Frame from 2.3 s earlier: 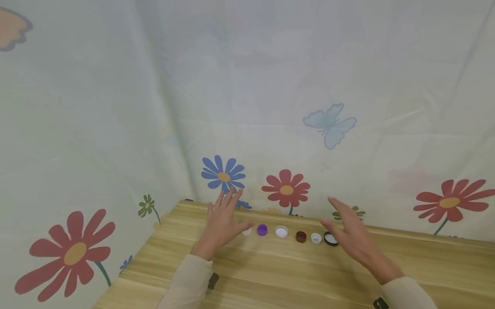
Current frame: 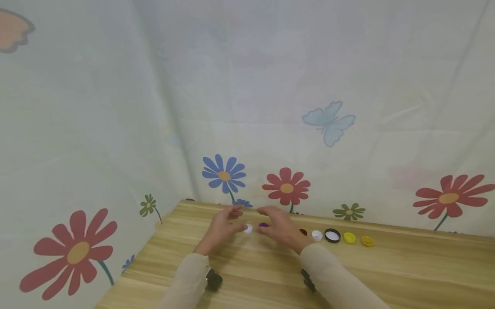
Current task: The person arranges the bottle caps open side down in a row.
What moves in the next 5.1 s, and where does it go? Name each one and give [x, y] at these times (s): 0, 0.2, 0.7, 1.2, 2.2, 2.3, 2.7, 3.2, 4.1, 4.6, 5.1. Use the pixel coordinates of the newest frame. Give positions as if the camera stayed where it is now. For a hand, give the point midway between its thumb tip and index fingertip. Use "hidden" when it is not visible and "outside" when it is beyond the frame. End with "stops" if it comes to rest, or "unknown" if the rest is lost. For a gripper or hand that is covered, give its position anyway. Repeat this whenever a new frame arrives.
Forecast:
left hand: [241, 214] [242, 216] [242, 221] [243, 224] [241, 224] [241, 222] [240, 220] [244, 220] [247, 224] stops
right hand: [252, 217] [249, 219] [245, 222] [244, 224] [243, 224] [242, 223] [242, 218] [247, 219] [251, 221] stops

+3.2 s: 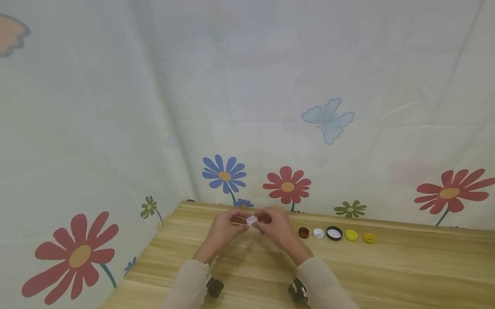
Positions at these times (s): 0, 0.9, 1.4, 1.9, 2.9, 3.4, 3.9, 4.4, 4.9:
small white bottle cap with printed top: [251, 221] [256, 223] [257, 222] [257, 223] [257, 225] [257, 228] [258, 231] [258, 235] [258, 239]
left hand: [245, 219] [249, 223] [249, 223] [250, 221] [251, 225] [252, 228] [252, 231] [253, 234] [254, 238]
right hand: [248, 218] [253, 220] [253, 222] [255, 221] [253, 225] [254, 227] [255, 230] [255, 233] [256, 237]

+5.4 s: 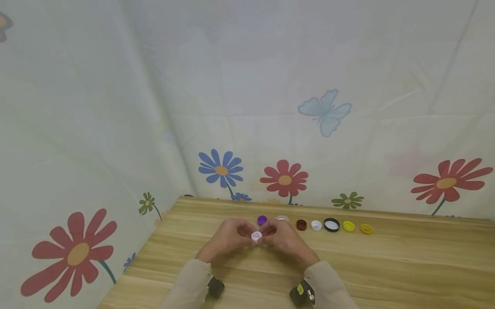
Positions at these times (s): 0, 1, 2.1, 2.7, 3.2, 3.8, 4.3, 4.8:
left hand: [251, 236] [251, 241] [251, 241] [250, 228] [252, 217] [254, 212] [251, 213] [254, 217]
right hand: [254, 235] [255, 239] [255, 239] [254, 228] [261, 215] [261, 210] [257, 214] [258, 214]

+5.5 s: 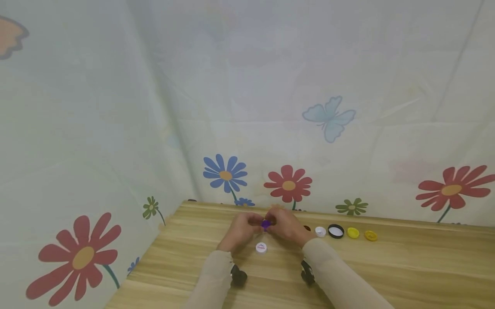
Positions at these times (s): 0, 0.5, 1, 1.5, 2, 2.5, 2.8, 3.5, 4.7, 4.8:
purple bottle cap: [265, 224] [265, 221] [269, 219] [273, 221] [275, 222] [278, 225] [279, 226] [279, 229] [279, 233] [279, 235]
left hand: [258, 223] [258, 219] [263, 219] [267, 220] [269, 221] [271, 222] [271, 223] [273, 228] [274, 232] [274, 233]
right hand: [261, 223] [259, 219] [264, 216] [270, 219] [271, 222] [274, 225] [276, 225] [278, 226] [277, 233] [277, 234]

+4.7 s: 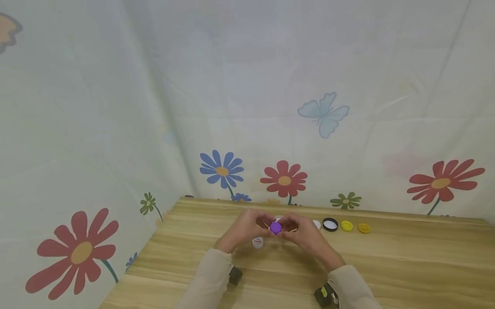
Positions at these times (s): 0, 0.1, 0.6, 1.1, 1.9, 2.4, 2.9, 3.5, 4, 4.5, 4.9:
purple bottle cap: [275, 227] [276, 229] [275, 234] [274, 236] [275, 238] [275, 240] stops
left hand: [270, 227] [270, 227] [270, 234] [269, 236] [269, 237] [269, 239] [270, 241] [270, 240] [271, 239] [270, 229] [268, 221]
right hand: [273, 227] [273, 228] [272, 234] [272, 236] [273, 238] [273, 239] [273, 241] [274, 241] [274, 241] [274, 236] [277, 226]

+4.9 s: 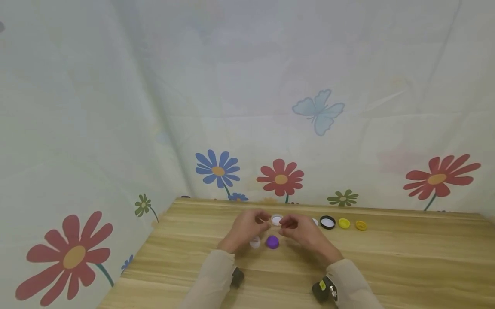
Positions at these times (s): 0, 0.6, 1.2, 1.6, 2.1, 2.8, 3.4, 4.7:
right hand: [275, 226] [279, 216] [279, 213] [278, 213] [278, 212] [277, 214] [276, 217] [278, 211]

